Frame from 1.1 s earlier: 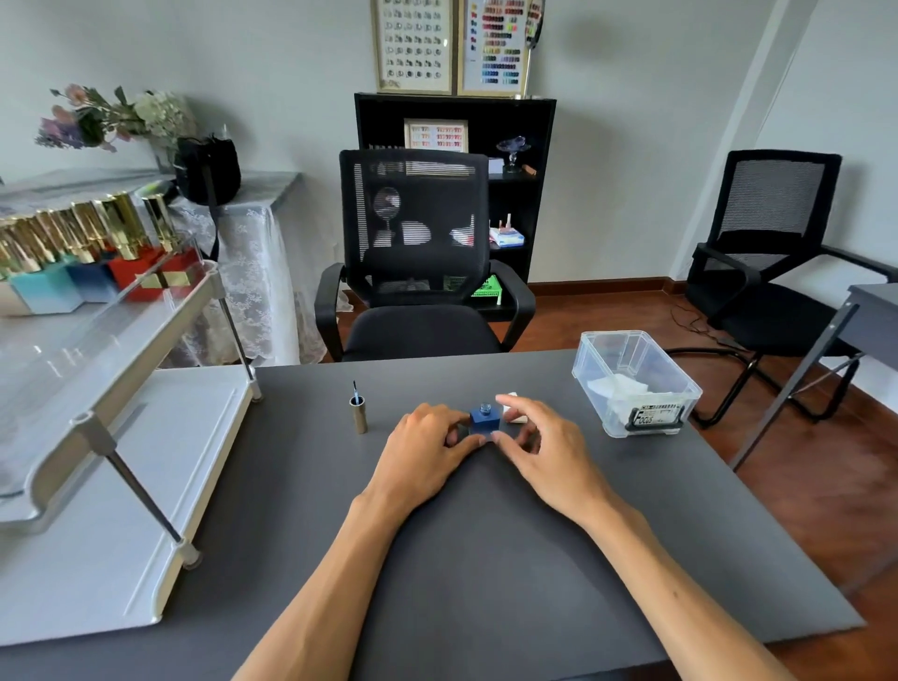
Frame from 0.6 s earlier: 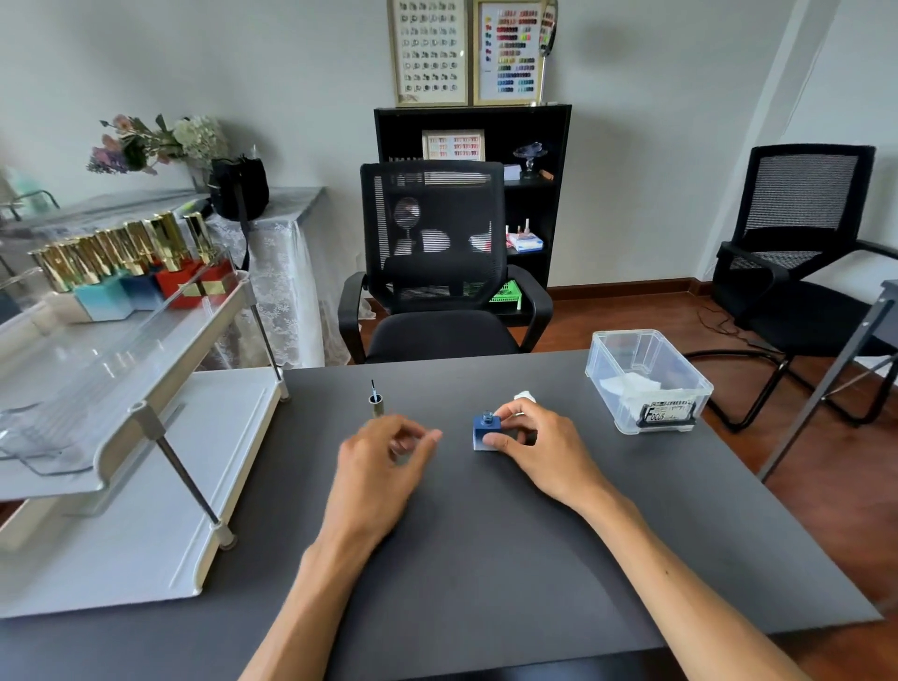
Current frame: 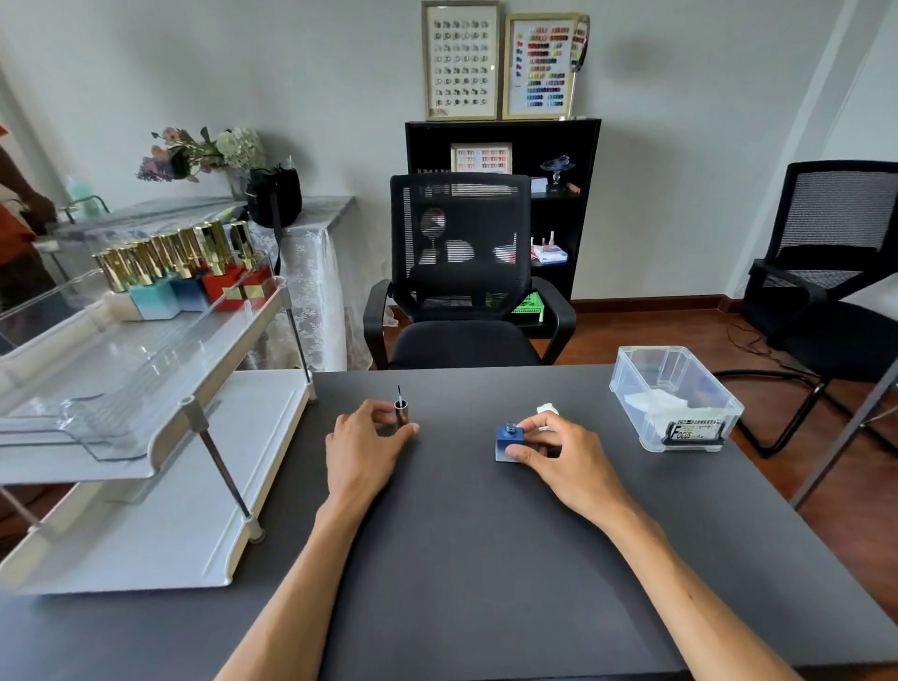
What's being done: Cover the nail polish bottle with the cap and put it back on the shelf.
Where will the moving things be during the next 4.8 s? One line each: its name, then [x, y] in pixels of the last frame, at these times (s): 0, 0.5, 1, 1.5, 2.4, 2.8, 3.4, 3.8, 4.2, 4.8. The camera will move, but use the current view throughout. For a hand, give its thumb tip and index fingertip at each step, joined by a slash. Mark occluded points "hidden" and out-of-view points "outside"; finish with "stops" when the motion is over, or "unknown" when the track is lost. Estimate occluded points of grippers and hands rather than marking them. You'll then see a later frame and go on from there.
gold nail polish cap with brush: [401, 413] [460, 402] [465, 380] [490, 384] [497, 394] [510, 406] stops
left hand: [417, 423]/[396, 411] [449, 413]/[461, 379] [460, 380]/[468, 367] [485, 382]/[486, 346] [495, 390]/[496, 350] [510, 407]/[524, 377] [518, 405]/[520, 379] [515, 411]/[524, 388] [506, 405]/[526, 396] [517, 409]/[513, 390]

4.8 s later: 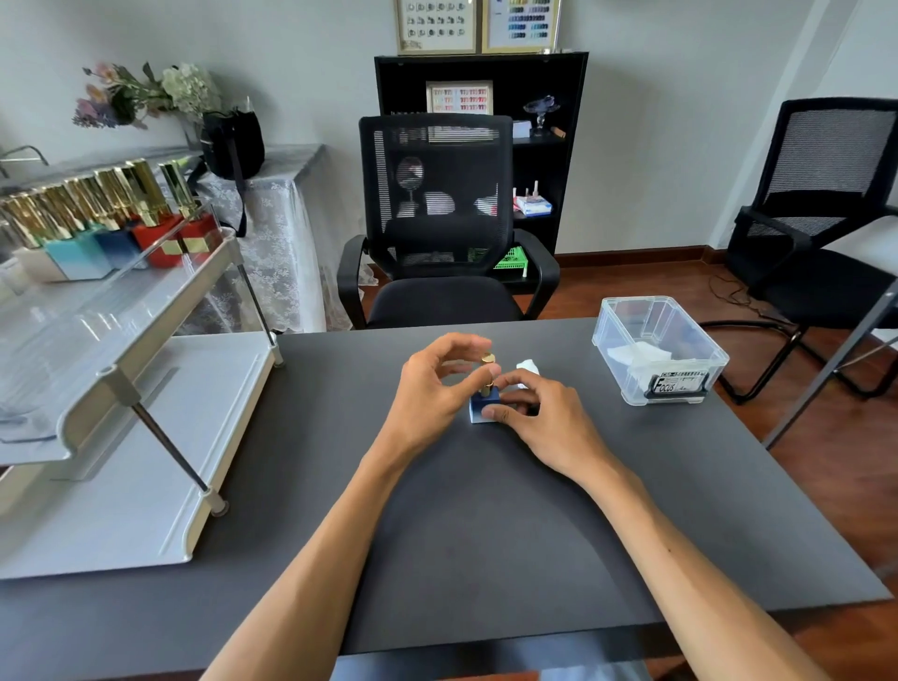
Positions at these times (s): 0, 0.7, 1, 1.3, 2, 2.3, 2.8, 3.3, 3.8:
blue nail polish bottle: [483, 407] [481, 407] [481, 406] [482, 406] [481, 407] [443, 408] [352, 404] [270, 225] hidden
gold nail polish cap with brush: [488, 371] [487, 372] [486, 372] [487, 371] [485, 371] [443, 370] [348, 369] [248, 142] hidden
left hand: [494, 368]/[491, 348] [490, 373]/[495, 348] [499, 372]/[489, 360] [494, 371]/[492, 367] [489, 379]/[489, 362] [446, 376]/[446, 358] [356, 372]/[353, 362] [250, 131]/[244, 104] [57, 177]/[45, 164]
right hand: [482, 408]/[493, 391] [484, 411]/[492, 394] [481, 409]/[491, 393] [483, 408]/[487, 392] [481, 412]/[486, 395] [468, 417]/[464, 399] [411, 403]/[408, 370] stops

